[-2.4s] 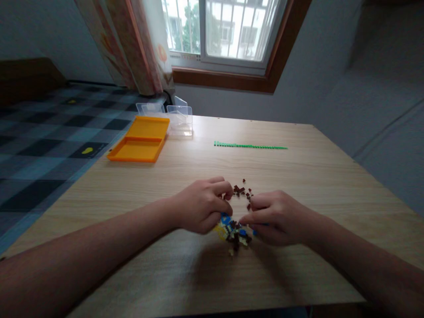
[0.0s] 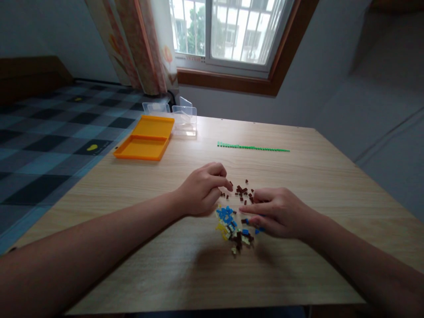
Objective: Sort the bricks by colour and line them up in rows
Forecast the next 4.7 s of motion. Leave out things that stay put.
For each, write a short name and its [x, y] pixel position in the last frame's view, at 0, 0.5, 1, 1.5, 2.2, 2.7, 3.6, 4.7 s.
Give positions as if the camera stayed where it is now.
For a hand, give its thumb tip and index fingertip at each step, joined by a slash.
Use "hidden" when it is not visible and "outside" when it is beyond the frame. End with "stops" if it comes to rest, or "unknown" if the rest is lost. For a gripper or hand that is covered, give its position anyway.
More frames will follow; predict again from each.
left hand: [218, 189]/[232, 193] [218, 199]/[235, 205] [223, 211]/[243, 210] [220, 189]/[236, 187] [220, 193]/[234, 194] stops
right hand: [252, 223]/[240, 215] [253, 211]/[242, 204] [263, 197]/[255, 202] [253, 235]/[241, 226] [251, 242]/[237, 229] [248, 233]/[238, 220] [251, 233]/[242, 229] [262, 229]/[248, 232]

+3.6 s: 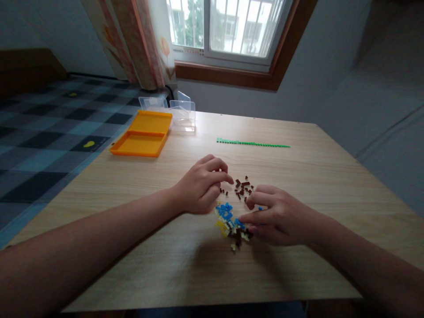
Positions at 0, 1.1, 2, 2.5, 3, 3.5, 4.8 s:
right hand: [250, 230]/[241, 225] [261, 225]/[247, 228] [269, 233]/[262, 241] [252, 237]/[246, 239] [257, 201]/[251, 200] [251, 237]/[244, 236] [257, 228]/[254, 232]

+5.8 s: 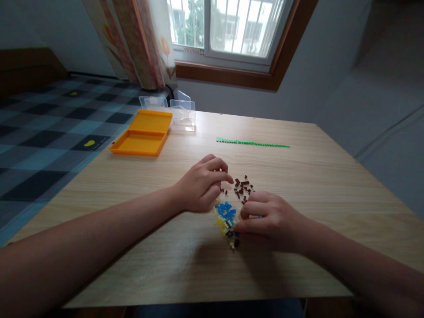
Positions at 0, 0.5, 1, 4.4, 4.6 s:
small bunch of brown bricks: hidden hidden [235, 242] [240, 223] [245, 223]
right hand: [239, 234]/[236, 233] [239, 234]/[239, 234] [251, 192]/[249, 195] [246, 232]/[239, 230] [255, 217]/[249, 218]

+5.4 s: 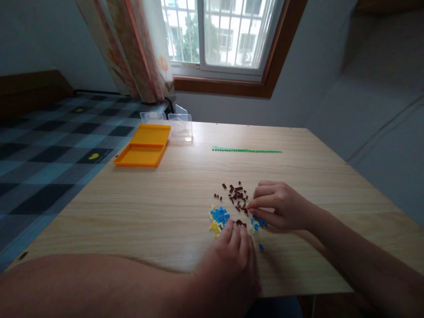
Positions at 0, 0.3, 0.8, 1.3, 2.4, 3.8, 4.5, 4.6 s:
small bunch of brown bricks: [240, 223] [241, 213] [241, 208] [241, 208] hidden hidden hidden hidden
left hand: [262, 277]/[252, 240] [263, 261]/[252, 227] [223, 214]/[223, 218] [223, 215]/[232, 225] [219, 198]/[216, 201] [219, 261]/[206, 242] [206, 244]/[202, 235] [207, 238]/[203, 233]
right hand: [253, 211]/[251, 216] [253, 209]/[251, 214] [259, 218]/[250, 222] [256, 215]/[246, 218] [246, 209]/[239, 210] [233, 244]/[225, 237] [234, 246]/[226, 241] [234, 245]/[230, 241]

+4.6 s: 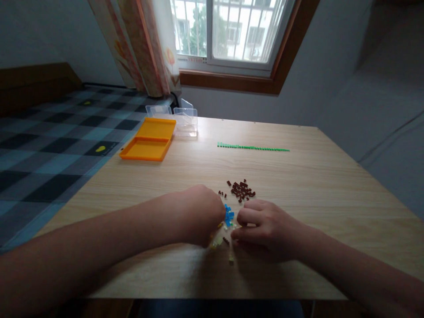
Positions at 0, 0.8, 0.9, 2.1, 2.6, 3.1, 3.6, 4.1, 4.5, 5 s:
pile of blue and yellow bricks: [227, 223] [227, 223] [227, 223] [227, 223] [227, 223] [227, 223] [229, 221] [238, 227] [249, 231] [252, 233]
left hand: [210, 235]/[206, 229] [207, 227]/[205, 224] [208, 224]/[206, 224] [201, 236]/[203, 221] [214, 215]/[211, 214] [228, 225]/[227, 208] [219, 262]/[223, 207] [224, 265]/[235, 211] [227, 258]/[242, 217] [233, 251]/[254, 221]
right hand: [238, 243]/[233, 239] [243, 242]/[240, 244] [244, 242]/[242, 247] [250, 221]/[250, 225] [257, 185]/[252, 185] [272, 228]/[263, 212] [259, 251]/[248, 213] [255, 254]/[244, 214] [264, 257]/[251, 219] [261, 244]/[250, 215]

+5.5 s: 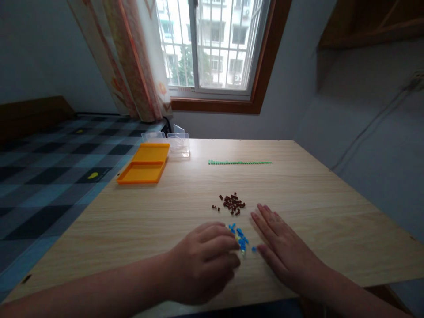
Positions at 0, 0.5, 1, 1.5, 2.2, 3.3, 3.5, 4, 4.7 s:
small brown brick: [221, 198] [221, 198] [221, 198] [216, 186] [219, 194] [220, 198] stops
long brown brick: hidden hidden hidden hidden [232, 199] [229, 196] [230, 195] [226, 191] [207, 168]
right hand: [260, 243]/[251, 215] [262, 206]/[255, 187] [231, 193]/[222, 196] [228, 181]/[217, 187] [237, 199]/[231, 198] [233, 196]/[231, 194] [233, 198]/[230, 195] [233, 181]/[225, 180] [241, 178]/[232, 180]

